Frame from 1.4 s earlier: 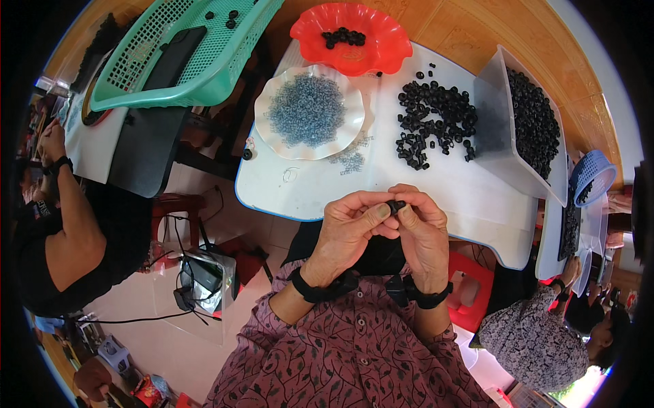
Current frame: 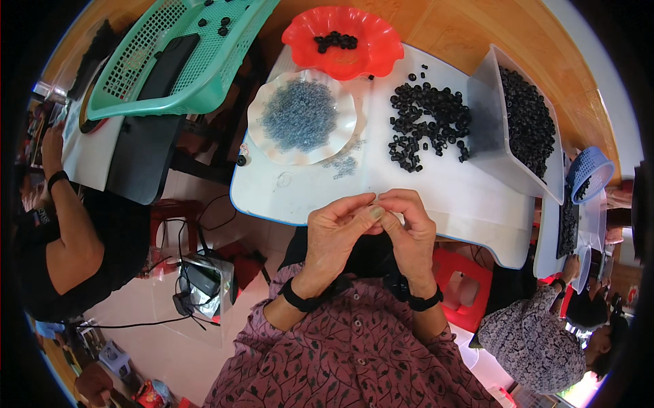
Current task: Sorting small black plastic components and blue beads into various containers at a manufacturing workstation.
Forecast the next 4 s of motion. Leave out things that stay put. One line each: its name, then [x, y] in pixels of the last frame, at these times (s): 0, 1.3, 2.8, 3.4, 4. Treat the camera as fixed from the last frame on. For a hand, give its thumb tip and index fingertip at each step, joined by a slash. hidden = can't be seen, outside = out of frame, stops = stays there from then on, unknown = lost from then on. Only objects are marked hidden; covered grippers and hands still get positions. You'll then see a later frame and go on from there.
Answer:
round black plastic cap: hidden hidden [357, 179] [363, 68] [322, 61]
left hand: [371, 209]/[374, 196] [374, 213]/[378, 205] [341, 178]/[351, 173] [339, 180]/[346, 172] [342, 184]/[349, 176]
right hand: [381, 214]/[382, 204] [367, 197]/[372, 191] [368, 178]/[366, 174] [400, 62]/[392, 67] [429, 165]/[428, 160]

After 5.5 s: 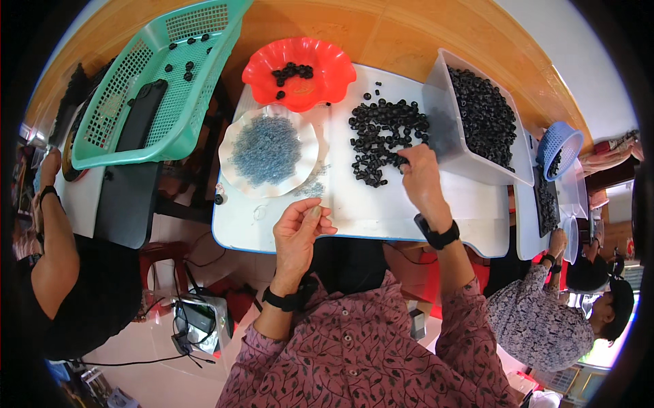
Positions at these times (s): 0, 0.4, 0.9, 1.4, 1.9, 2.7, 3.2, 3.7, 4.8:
small black plastic insert: hidden hidden [416, 187] [416, 187] [414, 191] [391, 202] [364, 202] [348, 201] [351, 223]
left hand: [315, 210]/[320, 200] [313, 210]/[318, 201] [313, 210]/[318, 201] [313, 210]/[317, 200] [313, 210]/[318, 201] [304, 212]/[302, 203] [303, 212]/[303, 206] [329, 218]/[332, 216] [347, 226]/[350, 221]
right hand: [409, 166]/[403, 153] [422, 176]/[415, 153] [429, 179]/[420, 160] [429, 187]/[423, 169] [415, 193]/[414, 188] [396, 205]/[397, 200] [370, 206]/[372, 200] [357, 209]/[357, 202] [361, 223]/[354, 218]

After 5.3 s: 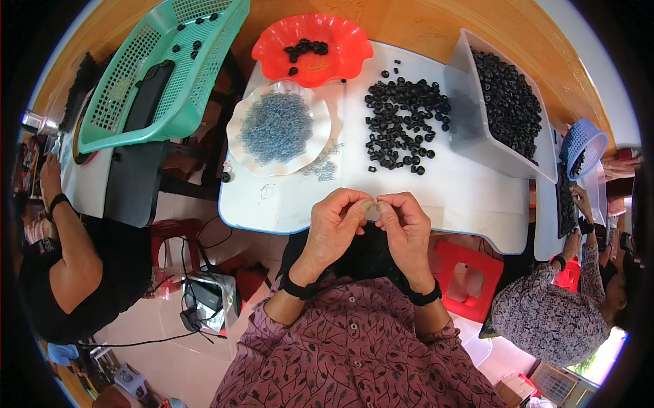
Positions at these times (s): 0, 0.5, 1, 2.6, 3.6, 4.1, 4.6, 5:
round black plastic cap: [420, 170] [417, 172] [391, 184] [375, 203] [370, 208] [364, 212] [326, 199] [318, 195]
left hand: [366, 203]/[369, 201] [398, 203]/[395, 190] [393, 197]/[388, 184] [372, 211]/[375, 189] [366, 212]/[373, 197] [362, 215]/[370, 202] [319, 197]/[328, 187] [309, 192]/[319, 182]
right hand: [383, 206]/[383, 202] [426, 179]/[425, 174] [405, 190]/[404, 185] [394, 204]/[393, 196] [383, 209]/[383, 203] [375, 213]/[377, 209] [406, 196]/[408, 192] [379, 196]/[381, 192]

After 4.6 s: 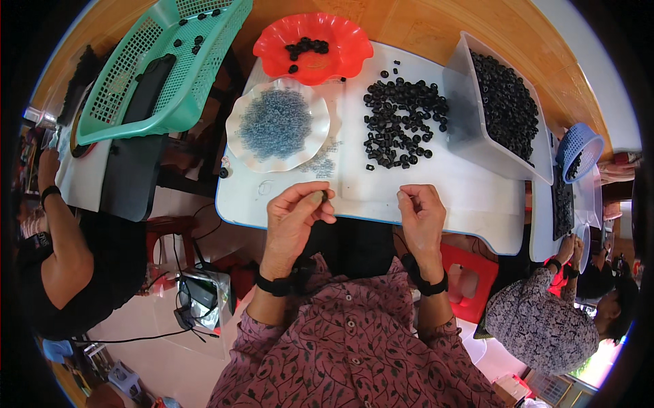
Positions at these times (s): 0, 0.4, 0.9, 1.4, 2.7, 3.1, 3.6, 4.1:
round black plastic cap: [324, 196] [317, 192] stops
left hand: [317, 194]/[327, 184] [307, 189]/[318, 179] stops
right hand: [404, 195]/[406, 191] [377, 194]/[379, 190] [342, 183]/[343, 177] [334, 178]/[338, 172] [333, 175]/[337, 165] [332, 176]/[332, 165] [339, 173]/[340, 168] [345, 182]/[346, 176]

